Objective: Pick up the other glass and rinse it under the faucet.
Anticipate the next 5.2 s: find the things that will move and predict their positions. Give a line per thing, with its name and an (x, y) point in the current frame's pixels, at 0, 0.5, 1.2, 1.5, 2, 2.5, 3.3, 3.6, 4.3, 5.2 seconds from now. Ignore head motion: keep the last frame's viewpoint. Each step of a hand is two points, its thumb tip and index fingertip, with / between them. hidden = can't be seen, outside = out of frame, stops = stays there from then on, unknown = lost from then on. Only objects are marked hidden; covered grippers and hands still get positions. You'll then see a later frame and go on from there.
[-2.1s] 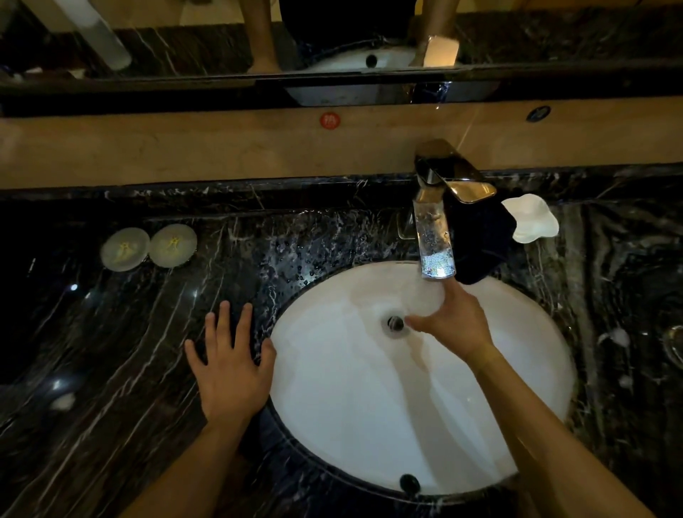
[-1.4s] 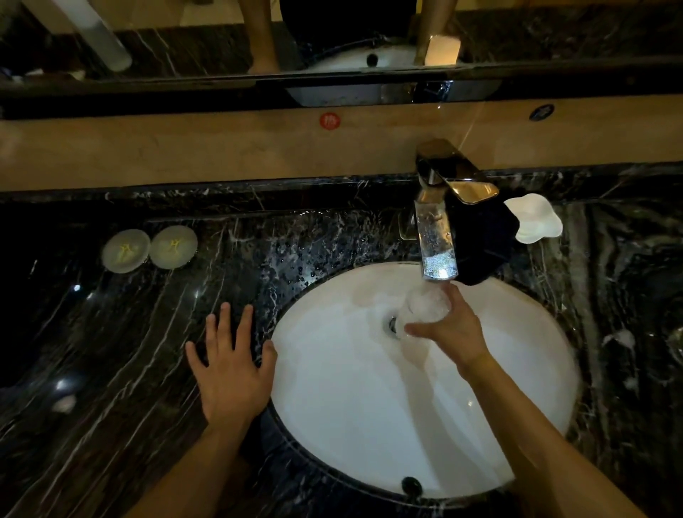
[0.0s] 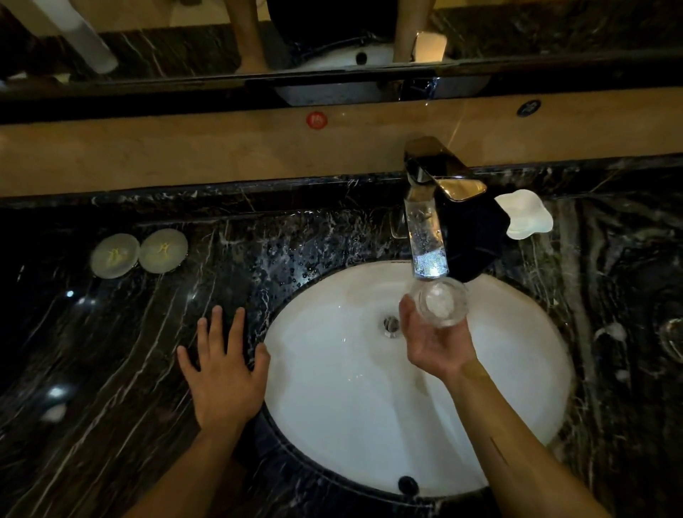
clear drinking glass: (439, 302) (405, 310) (401, 302) (422, 305) (422, 305) (422, 300) (414, 309) (402, 303) (427, 295) (410, 300)
right hand: (446, 286)/(408, 297) (385, 322)/(405, 280) (390, 314)/(411, 270) (406, 317)/(428, 270) (404, 322)/(423, 276) (398, 319)/(427, 279) (392, 323)/(420, 284) (393, 304)/(405, 281) (446, 275)/(407, 285) (423, 261)/(398, 276)

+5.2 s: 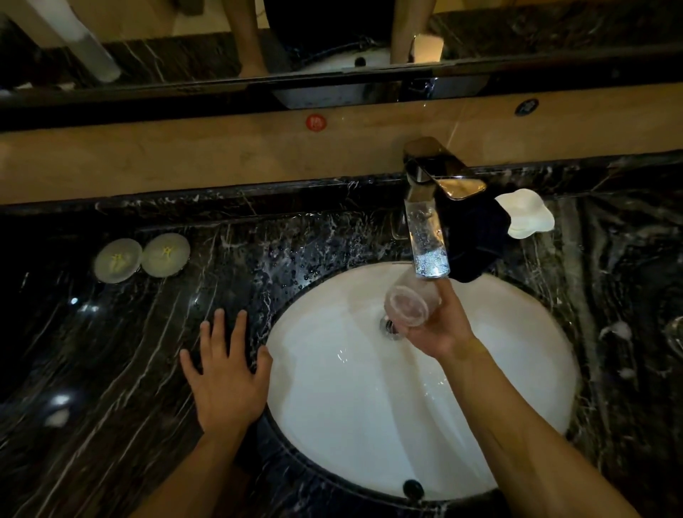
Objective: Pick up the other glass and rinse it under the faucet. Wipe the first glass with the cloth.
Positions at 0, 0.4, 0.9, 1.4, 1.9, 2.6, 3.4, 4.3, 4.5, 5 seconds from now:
clear drinking glass: (412, 300) (423, 298) (408, 307) (414, 299) (412, 313) (430, 340) (509, 408) outside outside outside
chrome faucet lever: (450, 179) (450, 179) (450, 179) (450, 179) (450, 179) (450, 179) (438, 173) (439, 183) stops
left hand: (262, 349)/(238, 315) (263, 348)/(239, 316) (262, 348)/(238, 315) (263, 348)/(239, 315) (261, 348)/(238, 315) (266, 348)/(239, 316) (480, 240)/(474, 172) (641, 489)/(608, 413) (644, 488)/(600, 412) (617, 425)/(586, 405)
right hand: (424, 262)/(399, 277) (435, 272)/(401, 289) (384, 304)/(417, 282) (401, 299)/(428, 281) (391, 325)/(413, 285) (435, 314)/(397, 334) (510, 363)/(486, 381) outside outside outside

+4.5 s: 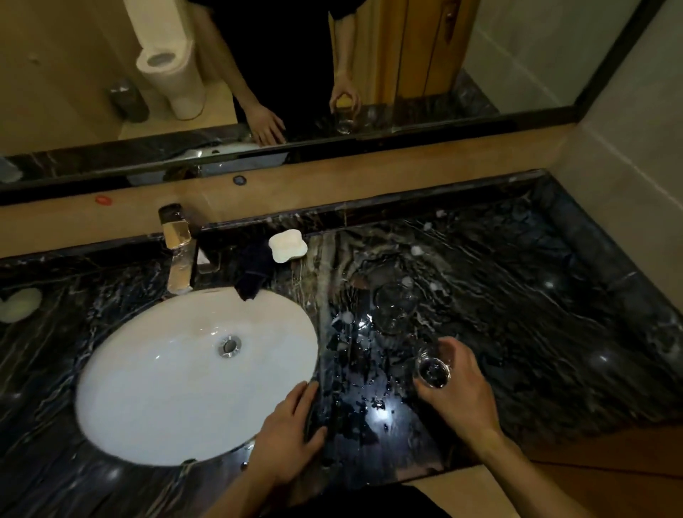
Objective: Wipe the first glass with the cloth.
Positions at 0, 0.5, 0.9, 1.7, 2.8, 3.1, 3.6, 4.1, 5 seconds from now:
clear drinking glass: (433, 364) (429, 350) (429, 350) (429, 350) hidden hidden hidden hidden hidden
clear drinking glass: (395, 305) (395, 305) (399, 308) (398, 293) (399, 362) (392, 346) (413, 343) (388, 331) (409, 340)
dark navy cloth: (254, 268) (254, 268) (251, 257) (263, 270) (393, 377) (380, 345) (417, 356) (379, 350) (403, 349)
left hand: (328, 422)/(313, 374) (314, 380)/(312, 373) (268, 261)/(247, 253) (252, 259)/(246, 248) (404, 389)/(430, 354) (402, 374)/(403, 330) (426, 367)/(454, 316) (429, 340)/(428, 317) (453, 359)/(441, 332)
right hand: (412, 383)/(438, 339) (407, 358)/(444, 314) (386, 333)/(395, 280) (376, 304)/(389, 262) (388, 397)/(364, 325) (412, 308)/(388, 303) (419, 297)/(404, 306) (431, 313)/(413, 293) (444, 301)/(426, 303)

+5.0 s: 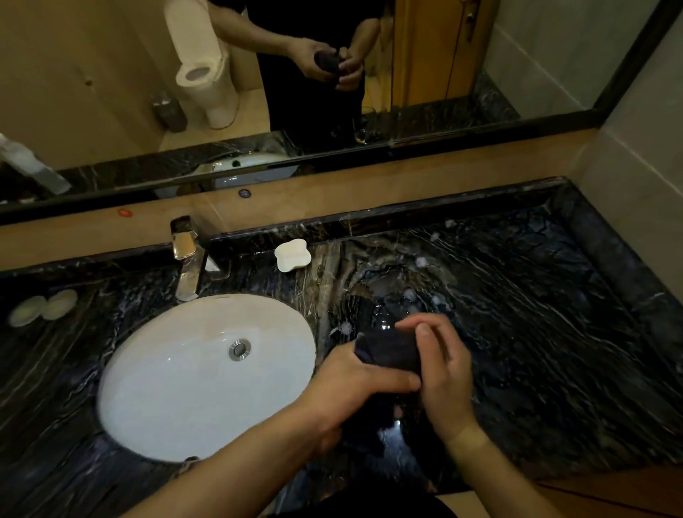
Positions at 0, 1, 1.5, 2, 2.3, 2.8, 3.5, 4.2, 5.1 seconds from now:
clear drinking glass: (393, 358) (399, 379) (394, 364) (400, 364) (390, 352) (387, 357) (394, 367) (380, 366) (408, 396)
dark navy cloth: (382, 368) (391, 396) (379, 373) (391, 380) (380, 362) (377, 359) (380, 367) (363, 378) (403, 418)
left hand: (421, 385)/(415, 355) (392, 412)/(430, 386) (417, 398)/(418, 367) (398, 396)/(421, 359) (414, 391)/(415, 347) (391, 397)/(399, 341) (386, 407)/(401, 355) (384, 404)/(393, 367) (386, 425)/(426, 394)
right hand: (418, 324)/(401, 325) (392, 347)/(378, 358) (421, 343)/(406, 333) (399, 320)/(381, 345) (420, 325)/(399, 321) (411, 323)/(390, 318) (410, 324)/(382, 334) (399, 336)/(388, 332) (388, 365)/(381, 379)

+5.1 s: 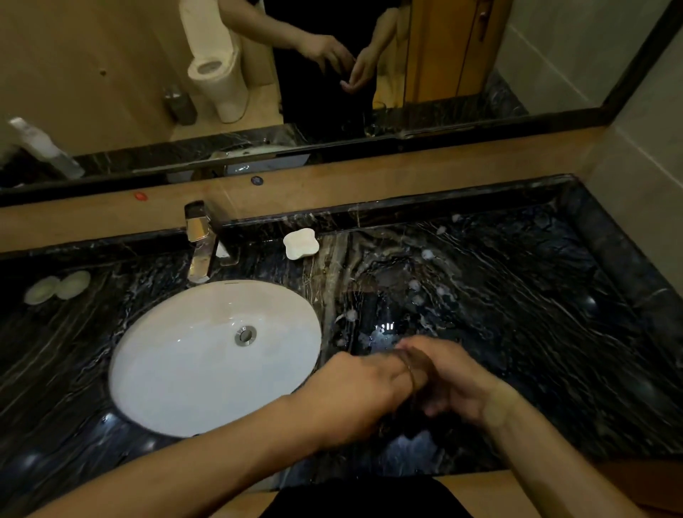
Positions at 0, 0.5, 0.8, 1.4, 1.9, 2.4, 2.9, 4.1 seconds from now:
clear drinking glass: (413, 375) (411, 364) (402, 371) (423, 399) (413, 349) (400, 357) (410, 342) (383, 324)
dark navy cloth: (408, 393) (407, 369) (389, 372) (388, 397) (394, 339) (383, 325) (383, 340) (378, 331)
left hand: (391, 400)/(431, 371) (399, 389)/(427, 352) (385, 400)/(396, 371) (382, 421)/(409, 374) (435, 375)/(408, 312) (398, 327)/(399, 302) (399, 355)/(399, 326) (388, 343)/(390, 320)
right hand: (394, 345)/(387, 358) (404, 327)/(395, 343) (388, 349)/(381, 334) (432, 442)/(376, 382) (411, 300)/(395, 300) (404, 311)/(377, 312) (425, 290)/(383, 304) (407, 290)/(374, 292)

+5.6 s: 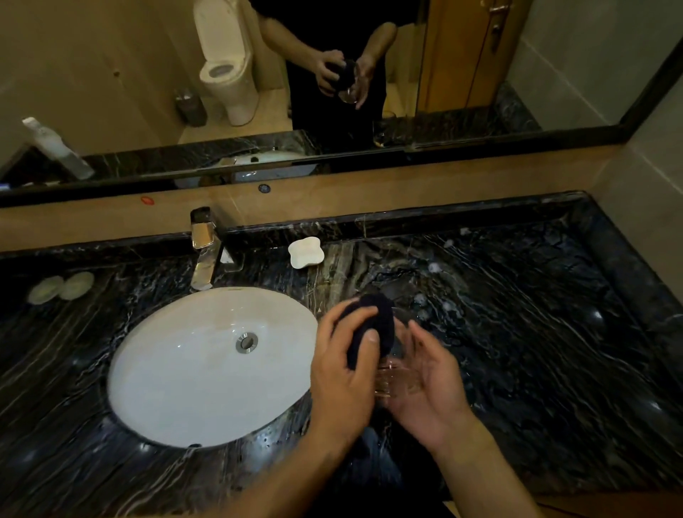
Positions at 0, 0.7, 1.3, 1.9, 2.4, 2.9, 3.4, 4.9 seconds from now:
dark navy cloth: (370, 329) (366, 322) (391, 359) (380, 331) (360, 327) (379, 351) (361, 320) (362, 340)
left hand: (372, 327)/(380, 306) (370, 320)/(380, 298) (396, 374)/(403, 345) (380, 329)/(393, 310) (360, 325)/(368, 303) (384, 370)/(394, 341) (359, 312)/(368, 297) (361, 337)/(370, 318)
right hand: (405, 318)/(374, 312) (410, 316)/(361, 322) (424, 312)/(378, 320) (398, 319)/(382, 313) (412, 322)/(369, 325) (410, 314)/(374, 321) (421, 314)/(376, 314) (411, 320)/(364, 326)

